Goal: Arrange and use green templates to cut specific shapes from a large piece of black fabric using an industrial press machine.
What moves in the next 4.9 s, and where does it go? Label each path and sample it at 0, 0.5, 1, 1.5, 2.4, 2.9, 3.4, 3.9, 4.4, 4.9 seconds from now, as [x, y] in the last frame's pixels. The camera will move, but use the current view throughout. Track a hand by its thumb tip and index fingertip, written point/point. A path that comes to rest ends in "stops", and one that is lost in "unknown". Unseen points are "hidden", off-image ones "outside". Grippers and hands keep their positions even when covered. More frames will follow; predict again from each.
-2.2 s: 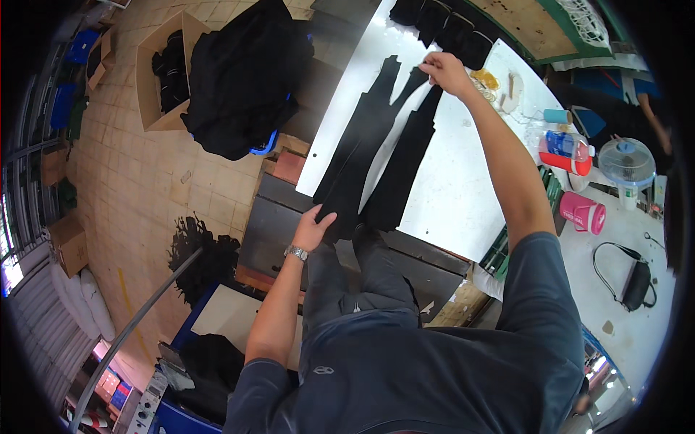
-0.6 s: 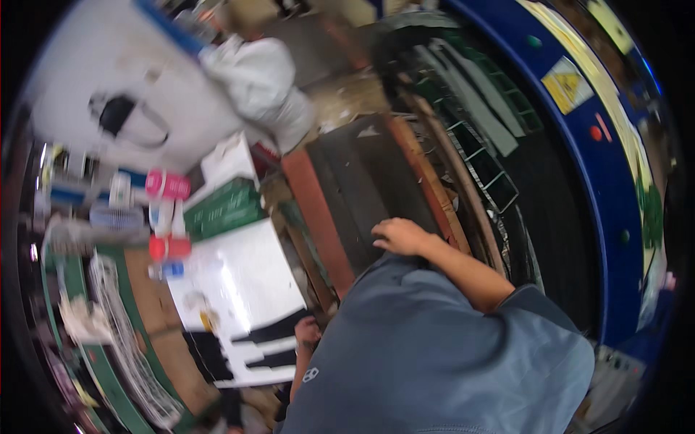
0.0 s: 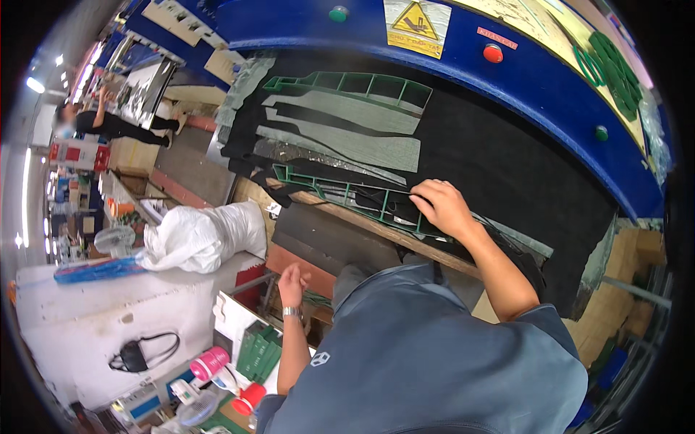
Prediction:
green cutting die template: [347, 196] [374, 198] [397, 205] [495, 200] [544, 212] [549, 234] [560, 242] [483, 182] [481, 187] [487, 198]
left hand: [297, 267]/[300, 264] [310, 151]/[318, 150] [300, 105]/[308, 103] [376, 170]/[380, 167] [424, 233]/[431, 236] [429, 194]/[431, 190] [418, 189]/[416, 161] [422, 192]/[418, 163] [422, 194]/[421, 168] [414, 190]/[412, 168]
right hand: [415, 199]/[416, 195] [397, 200]/[398, 197] [441, 217]/[444, 217] [537, 208]/[538, 208] [553, 232]/[554, 202] [570, 208]/[581, 231] [557, 252]/[569, 216] [511, 214]/[489, 186] [509, 218]/[484, 190] [553, 251]/[566, 236]

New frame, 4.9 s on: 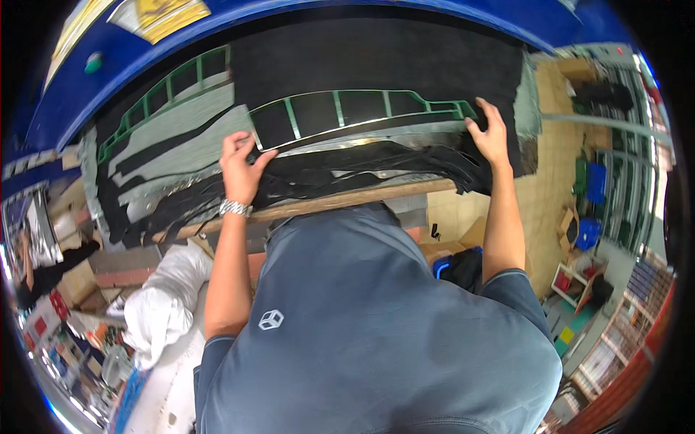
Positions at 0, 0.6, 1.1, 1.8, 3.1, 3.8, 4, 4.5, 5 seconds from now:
green cutting die template: [353, 111] [363, 107] [369, 99] stops
green cutting die template: [161, 98] [161, 98] [169, 91] [281, 64] [369, 61] [364, 63] [364, 63] [366, 64] [386, 48]
sliding press tray covered with black fabric: [288, 114] [288, 114] [288, 114] [288, 114] [288, 114] [288, 114] [288, 114] [288, 114] [307, 105]
left hand: [272, 153]/[256, 135] [267, 155]/[251, 140] [195, 109]/[183, 78] [279, 89]/[280, 39] [244, 77]/[238, 77] [240, 115]/[239, 112] [237, 118]/[236, 116] [236, 119]/[237, 116] [331, 176]/[325, 160]
right hand: [467, 121]/[475, 98] [464, 122]/[466, 106] [481, 133]/[487, 117] [452, 143]/[460, 127] [461, 70]/[460, 57] [454, 67]/[456, 60] [453, 67]/[453, 60] [454, 69]/[455, 62] [482, 54]/[483, 47]

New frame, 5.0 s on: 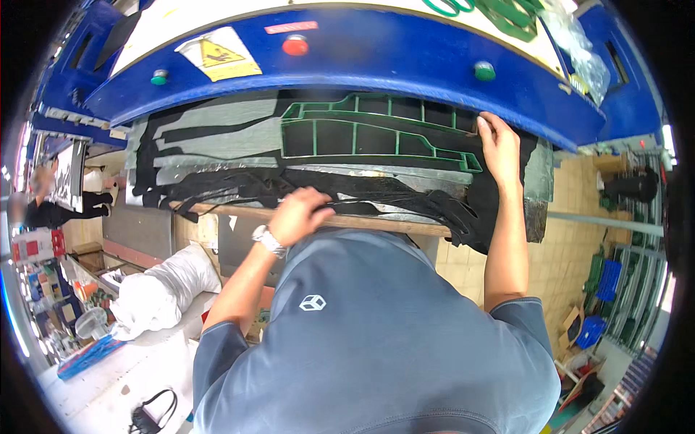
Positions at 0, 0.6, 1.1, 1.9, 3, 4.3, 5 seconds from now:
green cutting die template: [371, 141] [371, 141] [371, 141] [371, 141] [387, 212] [372, 210] [372, 210]
green cutting die template: [389, 109] hidden hidden [388, 124] stops
long black cut fabric piece: hidden hidden hidden hidden hidden [307, 145] [227, 185]
sliding press tray covered with black fabric: [331, 152] [323, 136] [332, 125] [336, 150] [309, 156] stops
left hand: [330, 213]/[328, 198] [348, 187]/[349, 170] [347, 180]/[349, 159] [330, 197]/[329, 188] [335, 177]/[319, 166] [223, 124]/[224, 112] [215, 267]/[213, 263]
right hand: [480, 120]/[484, 114] [451, 155]/[455, 159] [423, 184]/[431, 175] [411, 195]/[419, 185] [426, 236]/[430, 197] [338, 190]/[332, 169] [282, 115]/[278, 98]

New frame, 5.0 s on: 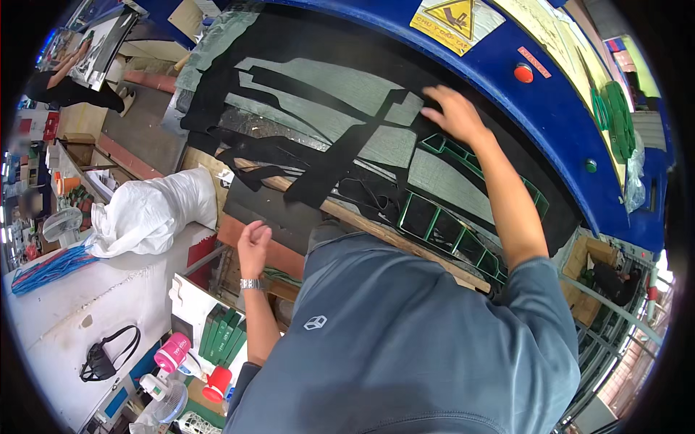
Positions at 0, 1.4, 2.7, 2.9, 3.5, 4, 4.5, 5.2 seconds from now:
green cutting die template: [478, 165] [511, 172] [503, 170] stops
long black cut fabric piece: [339, 157] [339, 157] [339, 157] [339, 157] [339, 157] [333, 168] [340, 159] [324, 185]
long black cut fabric piece: hidden [484, 178] [413, 193] [384, 200] [345, 175] [341, 173] [349, 160] [348, 165]
left hand: [268, 227]/[263, 220] [510, 197]/[504, 176] [414, 221]/[422, 205] [353, 222]/[366, 208] [299, 211]/[305, 205] [292, 216]/[277, 218] [282, 201]/[276, 182] [344, 203]/[368, 187]
right hand: [430, 115]/[432, 96] [531, 204]/[543, 182] [437, 220]/[426, 188] [426, 211]/[425, 207] [410, 104]/[415, 103] [404, 97]/[410, 90] [403, 97]/[408, 91] [343, 153]/[308, 137]

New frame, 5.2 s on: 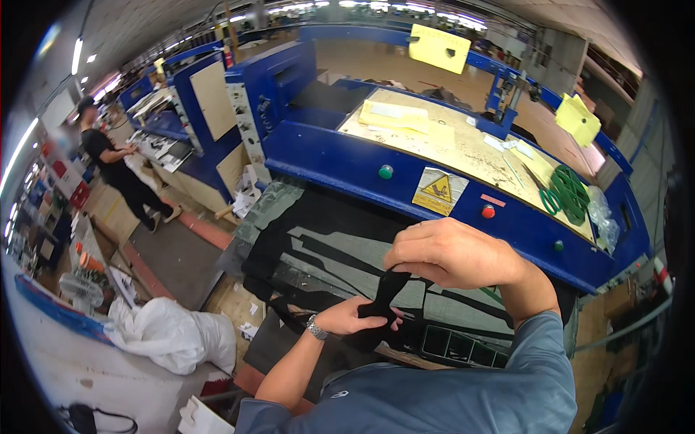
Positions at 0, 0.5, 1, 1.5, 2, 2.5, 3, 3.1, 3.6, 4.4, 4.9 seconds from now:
green cutting die template: [494, 293] [494, 293] [494, 293] [494, 293] [494, 293] [494, 293] [494, 293] [494, 293] [494, 293] [494, 293] [498, 279]
long black cut fabric piece: [380, 306] [406, 337] outside outside outside outside outside outside stops
long black cut fabric piece: [382, 305] [390, 330] outside outside outside outside outside outside stops
left hand: [386, 323]/[400, 314] [420, 346]/[425, 342] outside/[417, 429] outside outside outside outside outside outside [415, 359]/[420, 356] [469, 365]/[487, 337]
right hand: [403, 273]/[393, 267] [421, 321]/[418, 308] outside unknown

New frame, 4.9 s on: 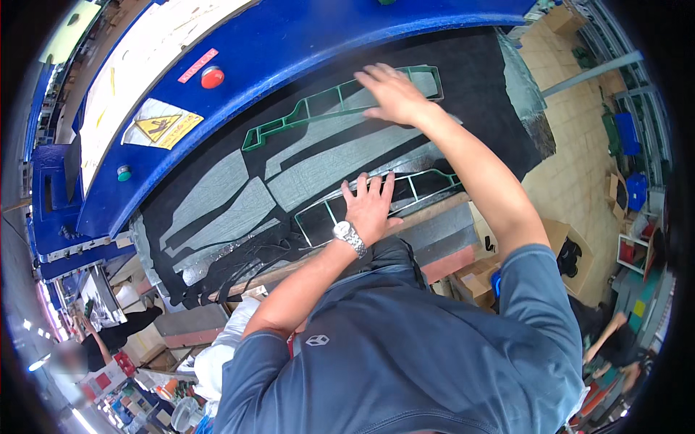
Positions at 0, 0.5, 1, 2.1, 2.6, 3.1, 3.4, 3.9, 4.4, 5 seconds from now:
green cutting die template: [378, 202] [367, 214] [428, 236] [447, 386] [404, 398] [381, 371] [371, 373] hidden hidden hidden
green cutting die template: [342, 100] [412, 140] [514, 341] [439, 406] [398, 406] [374, 375] [365, 376] hidden hidden hidden
left hand: [397, 221]/[391, 175] [378, 237]/[376, 198] [411, 273]/[418, 244] [444, 397]/[444, 390] [406, 405]/[412, 391] [435, 348]/[429, 335] [424, 340]/[417, 325] [385, 298]/[384, 285] [218, 215]/[221, 210] [186, 238]/[188, 232]
right hand: [371, 110]/[360, 76] [446, 159]/[429, 112] [480, 348]/[502, 335] [445, 413]/[444, 409] [406, 409]/[408, 405] [383, 383]/[380, 379] [380, 381]/[377, 371] [383, 389]/[379, 388] [482, 313]/[480, 312] [457, 86]/[446, 89]

